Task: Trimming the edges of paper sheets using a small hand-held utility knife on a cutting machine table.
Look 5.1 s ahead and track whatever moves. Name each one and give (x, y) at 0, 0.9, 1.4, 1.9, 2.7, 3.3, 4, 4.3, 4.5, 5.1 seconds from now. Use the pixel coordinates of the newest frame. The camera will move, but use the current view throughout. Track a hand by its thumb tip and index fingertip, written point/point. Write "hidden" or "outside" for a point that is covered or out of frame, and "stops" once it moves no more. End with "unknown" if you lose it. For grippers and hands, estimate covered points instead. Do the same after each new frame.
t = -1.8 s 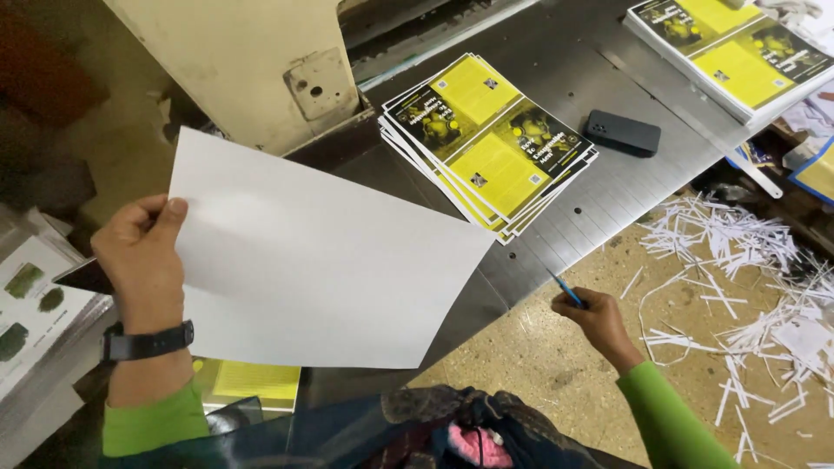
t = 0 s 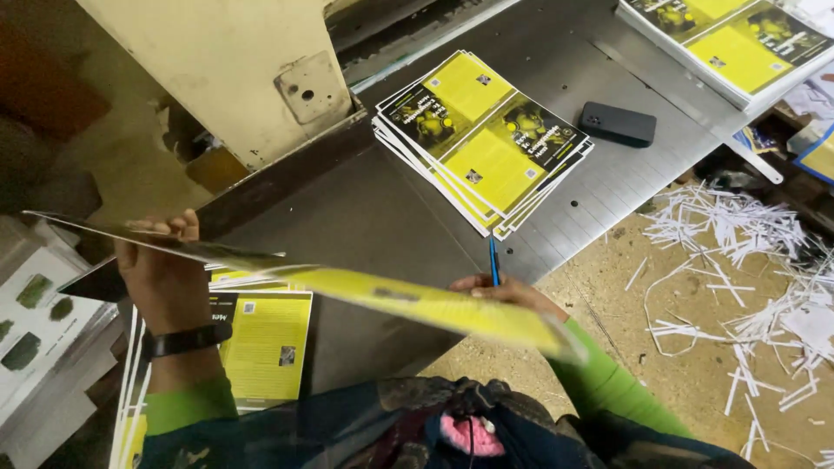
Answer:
blue utility knife: (494, 261) (559, 229) (538, 252) (498, 255) (474, 246) (456, 270) (347, 202) (346, 203) (347, 203) (360, 218)
yellow and black printed sheet with white back: (326, 283) (366, 225) (346, 221) (312, 246) (349, 291) (356, 295) (328, 294) stops
left hand: (144, 227)/(149, 232) (312, 272)/(287, 230) (304, 286)/(278, 260) (273, 314)/(250, 291) (297, 331)/(306, 342) (363, 252)/(337, 199) (338, 229)/(328, 198) (340, 230)/(329, 198) (352, 240)/(332, 200) (341, 236)/(329, 200)
right hand: (478, 291)/(460, 288) (510, 249)/(514, 216) (496, 280)/(496, 253) (468, 278)/(468, 269) (456, 246)/(448, 251) (448, 283)/(448, 269) (353, 212)/(345, 200) (352, 213)/(343, 202) (354, 213)/(346, 204) (370, 227)/(360, 218)

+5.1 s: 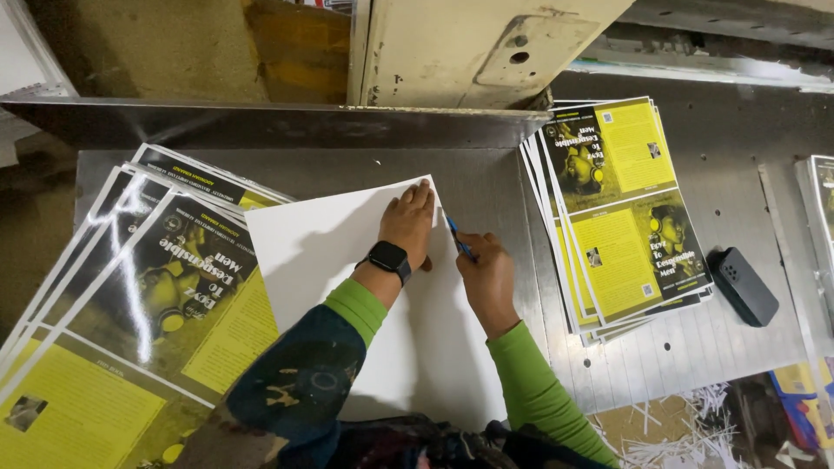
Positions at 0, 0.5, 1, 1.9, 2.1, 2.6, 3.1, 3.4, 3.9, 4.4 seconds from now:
blue utility knife: (459, 241) (469, 265) (480, 298) (501, 352) (504, 365) (515, 398) (532, 449) (557, 463) (601, 402) (763, 392)
yellow and black printed sheet with white back: (375, 313) (376, 313) (371, 309) (367, 309) (364, 310) (359, 309) (355, 307) (361, 318) (426, 373) outside
left hand: (420, 245)/(432, 193) (427, 265)/(431, 194) (429, 270)/(431, 196) (428, 271)/(430, 198) (428, 271)/(429, 198) (423, 272)/(429, 193) (422, 272)/(427, 193) (423, 260)/(418, 185) (479, 245)/(468, 240) (630, 370)/(611, 369)
right hand: (464, 259)/(457, 240) (474, 285)/(467, 265) (485, 316)/(479, 297) (504, 370)/(497, 352) (510, 385)/(502, 365) (518, 417)/(515, 394) (537, 465)/(532, 443) outside/(564, 463) (557, 393)/(572, 373) (667, 384)/(692, 361)

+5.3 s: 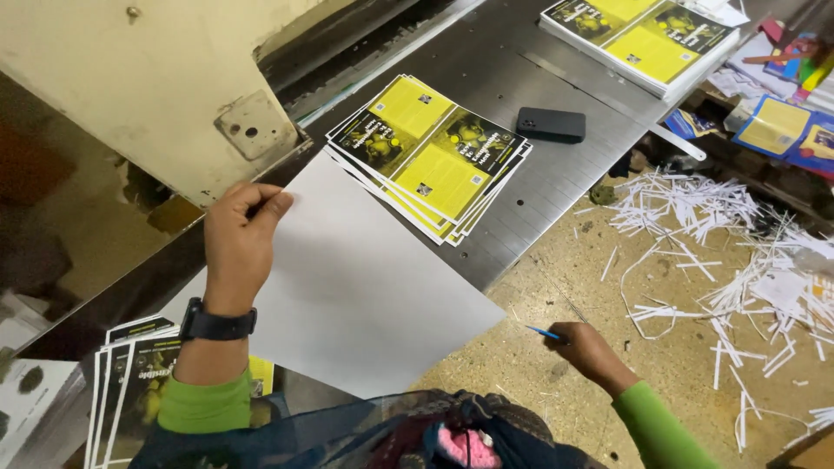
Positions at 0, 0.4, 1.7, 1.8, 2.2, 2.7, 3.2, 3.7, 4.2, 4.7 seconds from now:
blue utility knife: (547, 335) (605, 301) hidden hidden (614, 232) (646, 249) (658, 259) (602, 258) (486, 274) (421, 319)
yellow and black printed sheet with white back: (332, 293) (348, 287) (381, 262) (379, 236) (457, 235) (484, 225) (502, 231) (451, 240) (249, 256) (263, 337)
left hand: (290, 192)/(286, 197) (320, 188)/(316, 195) (253, 162)/(273, 175) (237, 160)/(256, 167) (252, 181)/(298, 146) (333, 213)/(315, 204) (284, 219)/(284, 215) (340, 244)/(332, 275) (317, 305)/(334, 265) (373, 330)/(376, 304)
right hand: (550, 347)/(544, 342) (593, 313)/(599, 281) unknown

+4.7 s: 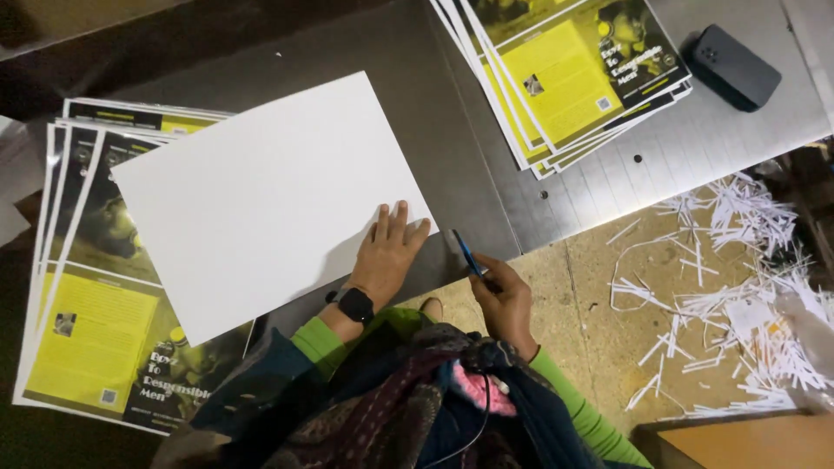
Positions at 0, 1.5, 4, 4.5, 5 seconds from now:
blue utility knife: (469, 257) (474, 264) (674, 128) (452, 212) (579, 281)
yellow and black printed sheet with white back: (276, 202) (273, 207) (583, 52) (556, 31) (556, 31)
yellow and black printed sheet with white back: (137, 280) (137, 280) (137, 280) (137, 280) (204, 251)
left hand: (406, 242)/(424, 218) (404, 253)/(423, 225) (278, 293)/(251, 259) (188, 298)/(187, 285) (254, 278)/(261, 256)
right hand: (474, 277)/(479, 256) (475, 284)/(473, 262) (639, 121)/(661, 122) (475, 208)/(442, 197) (578, 311)/(556, 290)

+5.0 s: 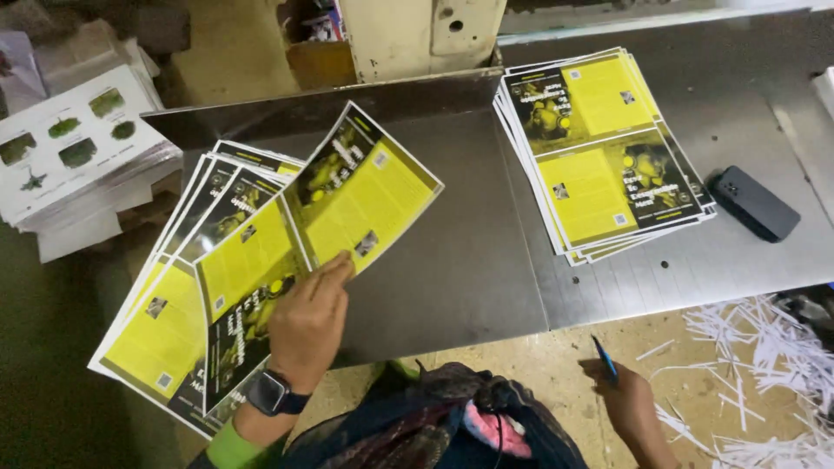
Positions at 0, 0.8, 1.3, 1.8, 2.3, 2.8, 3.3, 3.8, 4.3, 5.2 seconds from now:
blue utility knife: (606, 360) (543, 301) (548, 300) (623, 308) (604, 302) (664, 338) (570, 296) (459, 216) (442, 198) (444, 200)
yellow and black printed sheet with white back: (306, 254) (367, 283) (390, 279) (414, 242) (387, 251) (343, 242) (350, 274) stops
left hand: (337, 282)/(349, 264) (403, 359)/(422, 328) (401, 321)/(407, 290) (304, 238)/(297, 221) (381, 212)/(350, 125) (320, 310)/(386, 267) (402, 308)/(407, 294) (418, 242)/(428, 192) (418, 226)/(429, 193) (422, 220)/(430, 194)
right hand: (604, 390)/(583, 365) (512, 316)/(505, 296) (505, 310)/(505, 301) (567, 307)/(575, 311) (551, 303)/(561, 308) (646, 335)/(644, 314) (555, 306)/(565, 288) (460, 226)/(458, 209) (443, 207)/(439, 191) (447, 212)/(442, 199)

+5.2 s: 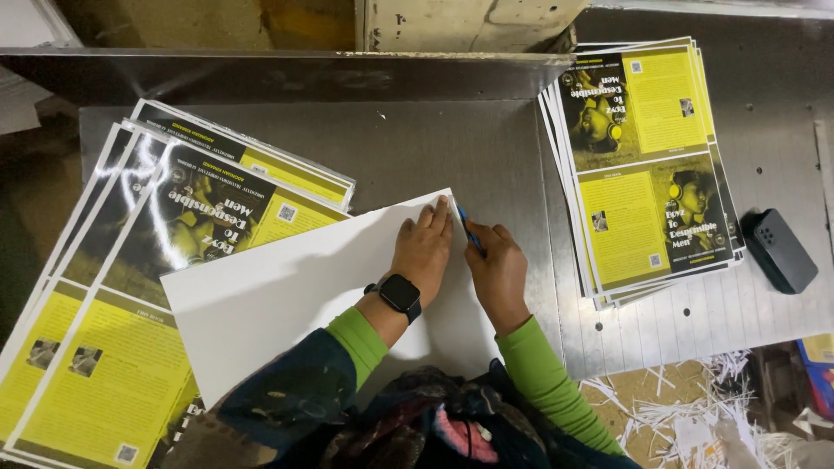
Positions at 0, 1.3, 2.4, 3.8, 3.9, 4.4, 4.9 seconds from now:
blue utility knife: (469, 231) (501, 313) (522, 377) (597, 296) (591, 279) (577, 400) (671, 458)
yellow and black printed sheet with white back: (336, 313) (335, 310) (337, 310) (405, 369) (405, 375) (434, 371) (482, 384)
left hand: (436, 248)/(450, 216) (465, 291)/(453, 217) (471, 302)/(452, 219) (510, 282)/(503, 274) (522, 294)/(515, 286) (511, 266)/(505, 261) (535, 264)/(534, 258)
right hand: (471, 246)/(467, 228) (504, 325)/(497, 309) (522, 390)/(517, 372) (557, 300)/(566, 279) (549, 293)/(560, 286) (540, 411)/(546, 404) outside/(684, 445)

